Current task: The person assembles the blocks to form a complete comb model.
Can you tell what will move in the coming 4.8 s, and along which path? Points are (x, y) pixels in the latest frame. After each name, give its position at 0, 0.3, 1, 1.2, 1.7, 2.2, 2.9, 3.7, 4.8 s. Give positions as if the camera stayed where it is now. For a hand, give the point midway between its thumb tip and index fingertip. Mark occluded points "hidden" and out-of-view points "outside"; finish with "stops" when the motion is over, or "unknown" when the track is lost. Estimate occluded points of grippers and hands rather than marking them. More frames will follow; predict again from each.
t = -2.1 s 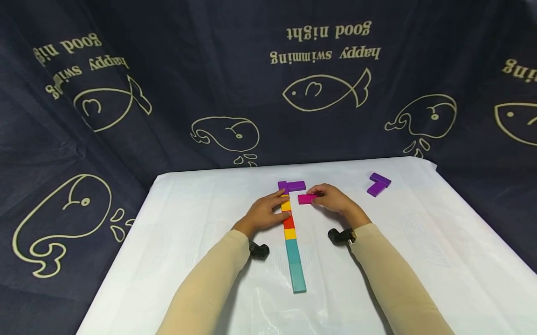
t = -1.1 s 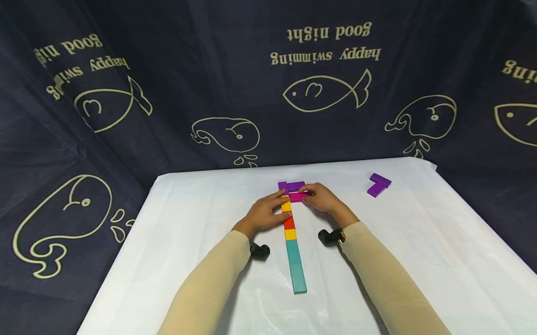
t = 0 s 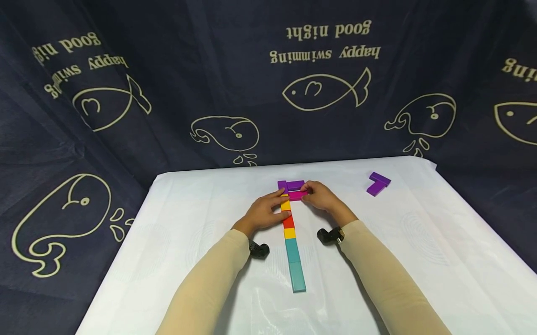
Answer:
right hand: (303, 195) (303, 195) (303, 195) (303, 195) (303, 195) (322, 187) (375, 184) (375, 192) (375, 192)

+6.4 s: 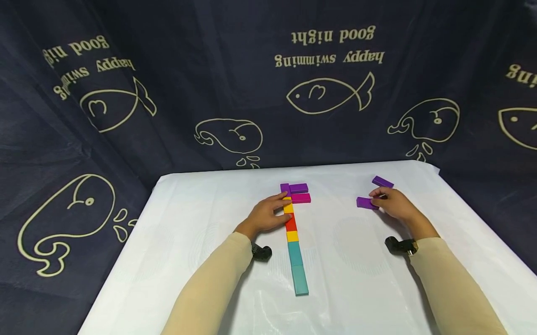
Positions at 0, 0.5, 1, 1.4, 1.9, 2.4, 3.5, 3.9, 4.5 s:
purple rectangular block: (368, 203) (362, 204) (352, 201) (332, 200) (311, 205) (303, 210) stops
right hand: (372, 201) (365, 205) (355, 202) (335, 201) (313, 206) (306, 210) (307, 209) (310, 202) (357, 187)

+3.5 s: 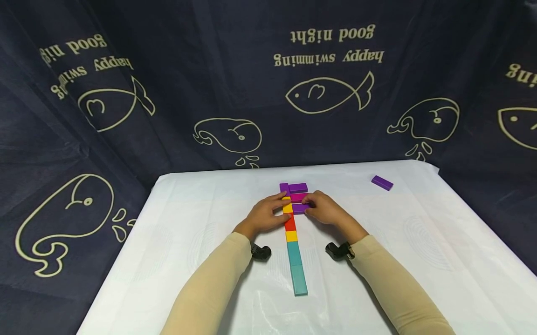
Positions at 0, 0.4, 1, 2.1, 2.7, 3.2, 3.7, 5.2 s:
purple rectangular block: (382, 182) (382, 182) (382, 182) (379, 184) (374, 187) (372, 188) (360, 192) (308, 223)
right hand: (306, 209) (309, 202) (357, 186) (384, 183) (379, 187) (376, 188) (363, 192) (311, 222)

